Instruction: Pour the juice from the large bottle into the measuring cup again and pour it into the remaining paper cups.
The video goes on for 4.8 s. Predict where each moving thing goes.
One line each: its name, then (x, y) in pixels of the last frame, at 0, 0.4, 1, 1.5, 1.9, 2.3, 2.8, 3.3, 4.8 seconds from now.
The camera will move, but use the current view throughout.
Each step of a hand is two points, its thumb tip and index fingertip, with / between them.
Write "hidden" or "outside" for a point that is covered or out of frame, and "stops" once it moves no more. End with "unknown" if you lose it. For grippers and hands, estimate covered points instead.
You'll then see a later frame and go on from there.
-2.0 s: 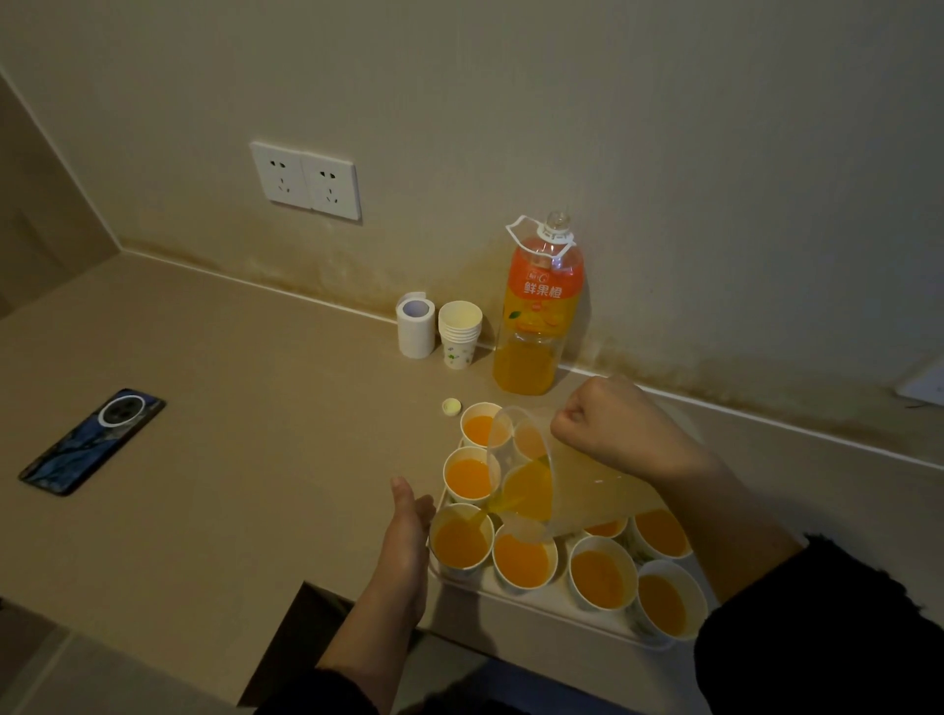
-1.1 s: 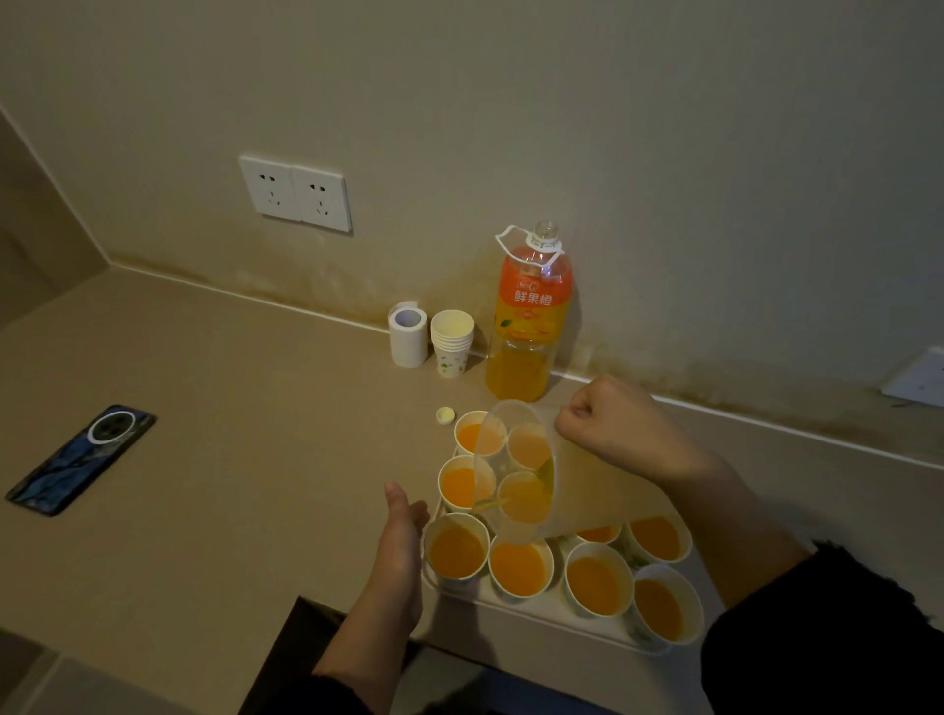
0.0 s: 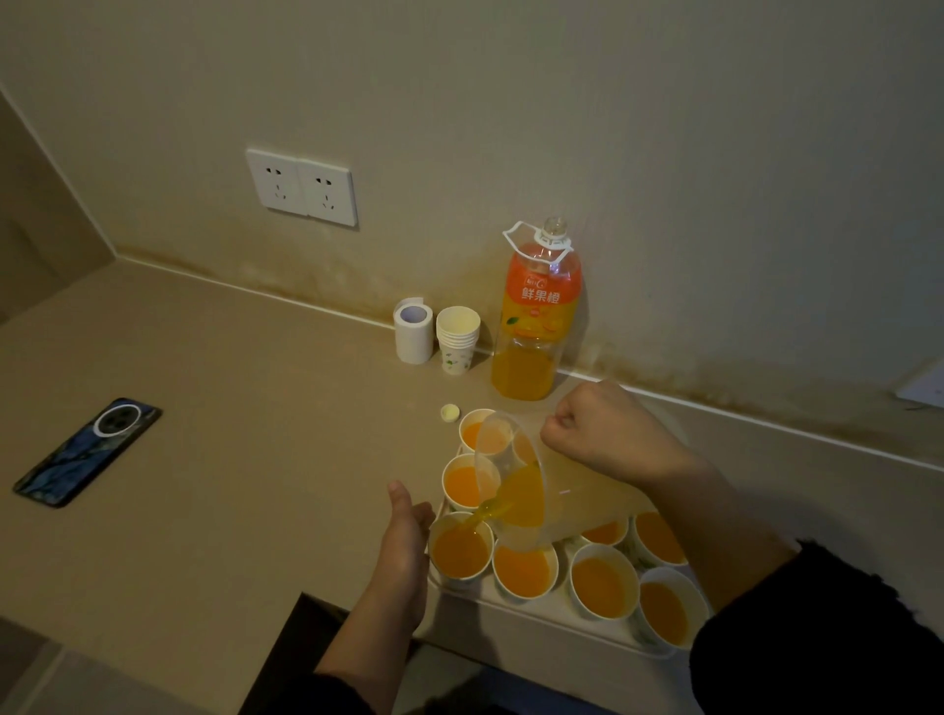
clear plastic measuring jug: (568, 486) (575, 479) (611, 445) (738, 491) (772, 569) (764, 585) (763, 589) (760, 591) (715, 542)
left hand: (398, 481)/(429, 504) (401, 463)/(433, 480) (415, 428)/(464, 438) (512, 426)/(556, 442) (511, 442)/(551, 464) (502, 441)/(547, 462) (509, 441)/(550, 465) (505, 446)/(550, 473) (474, 456)/(528, 472)
right hand: (547, 417)/(580, 441) (561, 410)/(594, 435) (622, 380)/(660, 405) (763, 418)/(817, 450) (778, 489)/(838, 526) (763, 506)/(808, 547) (742, 500)/(781, 540) (732, 501)/(771, 542) (719, 465)/(768, 498)

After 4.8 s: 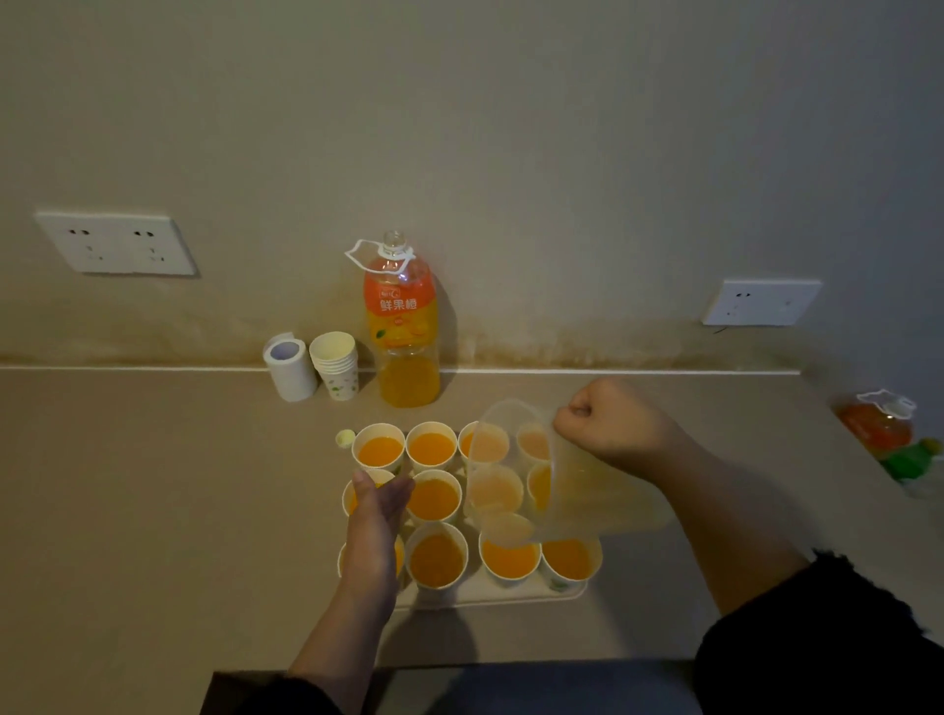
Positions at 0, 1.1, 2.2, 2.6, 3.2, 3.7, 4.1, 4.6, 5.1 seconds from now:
clear plastic measuring jug: (568, 478) (522, 487) (554, 418) (548, 392) (592, 409) (575, 409) stops
left hand: (357, 469)/(417, 470) (328, 485)/(389, 485) (339, 436)/(401, 435) (324, 407)/(382, 412) (331, 411)/(383, 414) (313, 424)/(369, 425) stops
right hand: (560, 414)/(593, 428) (493, 430)/(524, 444) (578, 352)/(607, 370) (580, 328)/(600, 349) (615, 349)/(634, 370) (561, 356)/(588, 372) (549, 359)/(569, 373) (537, 358)/(559, 375) (536, 357)/(556, 374)

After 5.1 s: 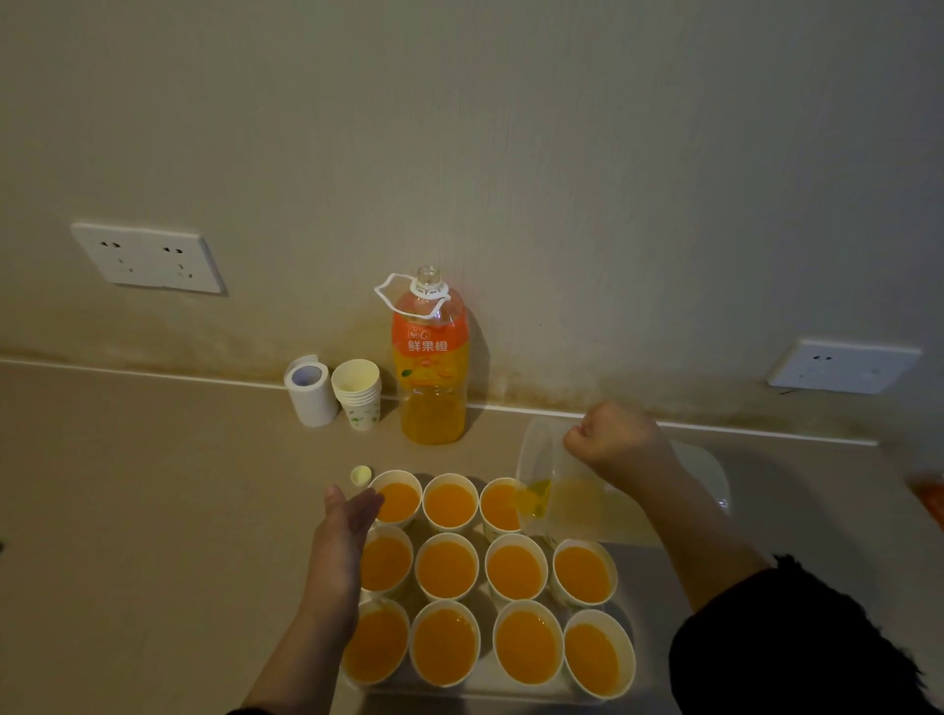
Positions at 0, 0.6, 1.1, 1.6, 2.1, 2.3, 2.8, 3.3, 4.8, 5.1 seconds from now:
clear plastic measuring jug: (612, 489) (615, 493) (619, 461) (685, 526) (722, 604) (697, 601) (661, 583) (660, 585) (651, 570) (699, 581)
left hand: (328, 484)/(382, 488) (358, 470)/(408, 478) (370, 461)/(421, 470) (414, 476)/(463, 489) (421, 497)/(470, 506) (407, 505)/(459, 510) (377, 501)/(432, 502) (372, 500)/(428, 506) (402, 496)/(454, 503) (422, 493)/(472, 506)
right hand: (576, 426)/(598, 453) (616, 425)/(637, 452) (662, 396)/(682, 425) (736, 459)/(761, 500) (756, 535)/(805, 582) (725, 529)/(770, 577) (648, 505)/(670, 543) (622, 501)/(653, 534) (666, 498)/(694, 535) (736, 509)/(770, 554)

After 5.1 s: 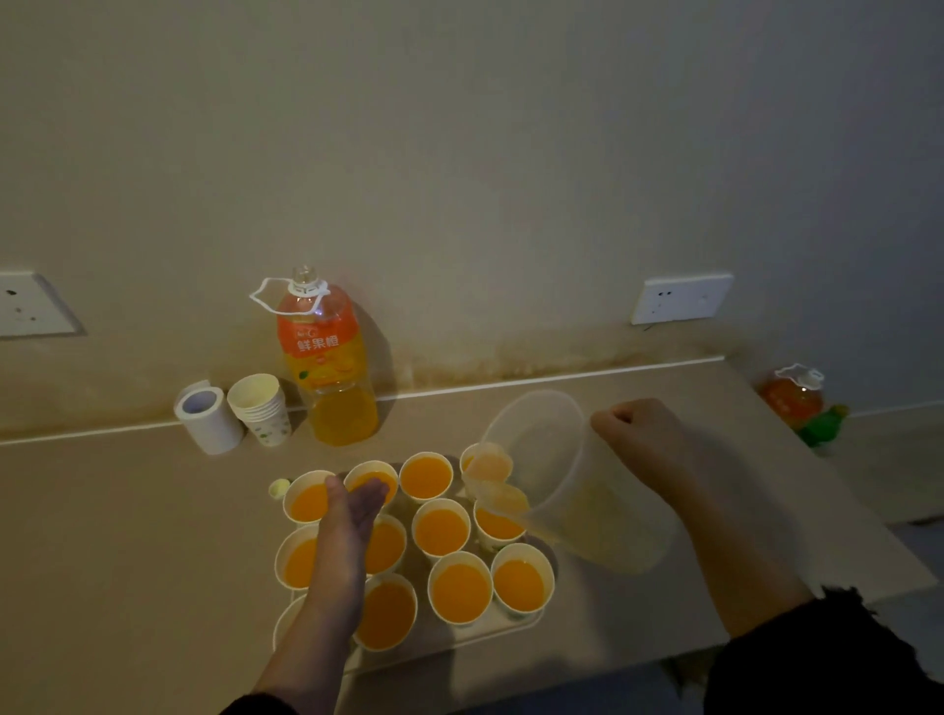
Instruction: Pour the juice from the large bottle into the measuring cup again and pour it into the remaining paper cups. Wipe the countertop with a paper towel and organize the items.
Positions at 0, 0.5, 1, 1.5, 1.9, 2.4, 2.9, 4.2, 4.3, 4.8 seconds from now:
clear plastic measuring jug: (575, 482) (638, 527) (642, 548) (639, 551) (637, 549) (631, 546) (628, 543) (599, 467) (595, 459) (559, 393)
left hand: (331, 476)/(386, 480) (349, 474)/(400, 478) (346, 479)/(397, 482) (339, 487)/(391, 488) (341, 487)/(394, 490) (339, 485)/(391, 487) (340, 484)/(392, 487) (369, 426)/(424, 432) (371, 419)/(425, 427) (362, 375)/(414, 373)
right hand: (595, 418)/(619, 443) (626, 461)/(667, 481) (606, 482)/(646, 505) (590, 483)/(628, 508) (586, 481)/(625, 508) (582, 478)/(618, 504) (580, 478)/(618, 504) (596, 412)/(631, 427) (593, 404)/(629, 418) (582, 343)/(608, 373)

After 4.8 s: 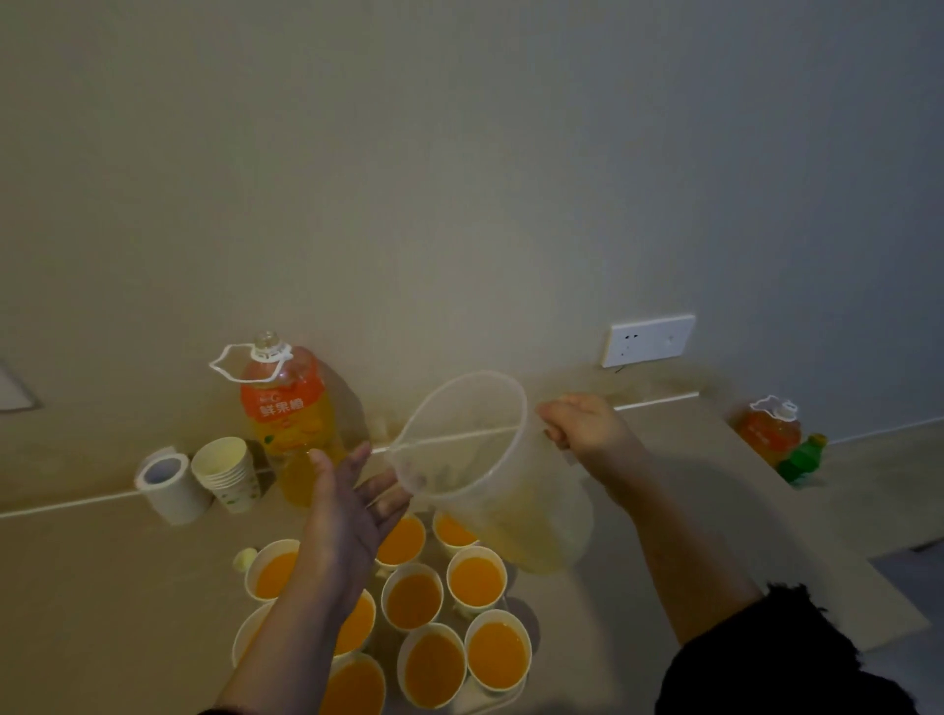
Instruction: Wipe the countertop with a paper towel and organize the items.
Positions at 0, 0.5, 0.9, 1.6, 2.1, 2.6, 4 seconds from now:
clear plastic measuring jug: (499, 472) (475, 407) (434, 382) (409, 432) (410, 426) stops
left hand: (318, 447)/(376, 437) (220, 479)/(298, 452) (167, 504)/(242, 458) (120, 554)/(206, 496) (121, 550)/(211, 492) (161, 518)/(246, 467) (171, 489)/(223, 469)
right hand: (537, 405)/(562, 436) (533, 359)/(532, 384) (478, 374)/(476, 386) (447, 433)/(443, 439) (445, 420)/(441, 435) (481, 405)/(471, 417) (346, 446)/(327, 450)

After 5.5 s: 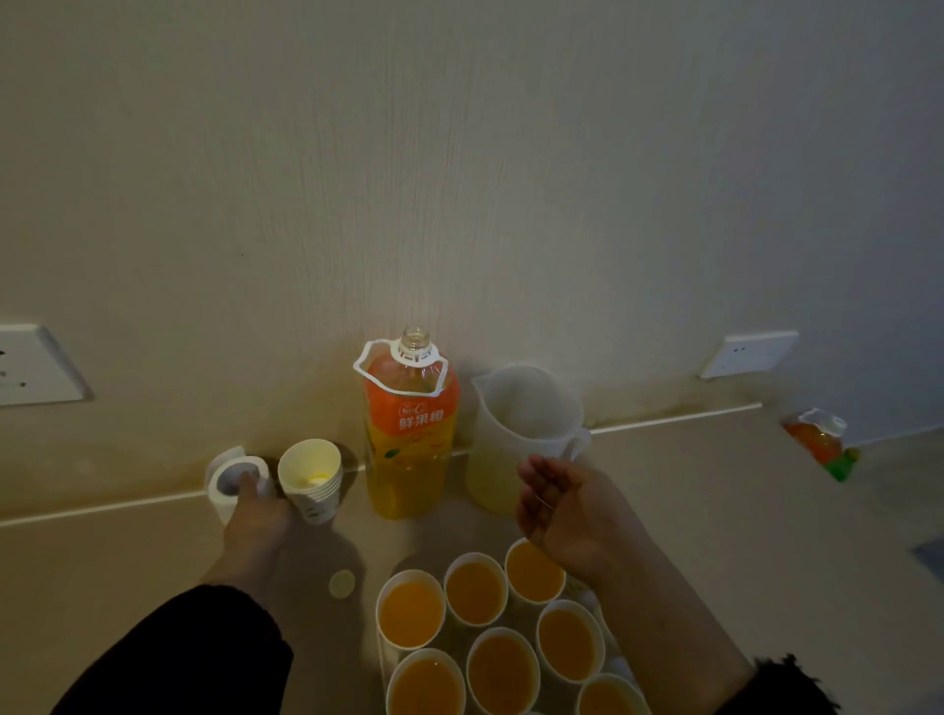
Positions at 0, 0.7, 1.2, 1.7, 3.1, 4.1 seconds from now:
white paper towel roll: (239, 488) (232, 517) (288, 537) (479, 530) (287, 528) (267, 525)
white paper towel sheet: hidden hidden hidden hidden (488, 470) (512, 489)
left hand: (296, 478)/(252, 470) (247, 530)/(233, 520) (249, 522)/(253, 477) (429, 478)/(429, 488) (323, 490)/(205, 440) (287, 526)/(227, 467)
right hand: (532, 466)/(523, 463) (529, 477)/(518, 477) (477, 514)/(464, 523) (526, 513)/(468, 527) (506, 423)/(500, 432) (541, 459)/(542, 455)

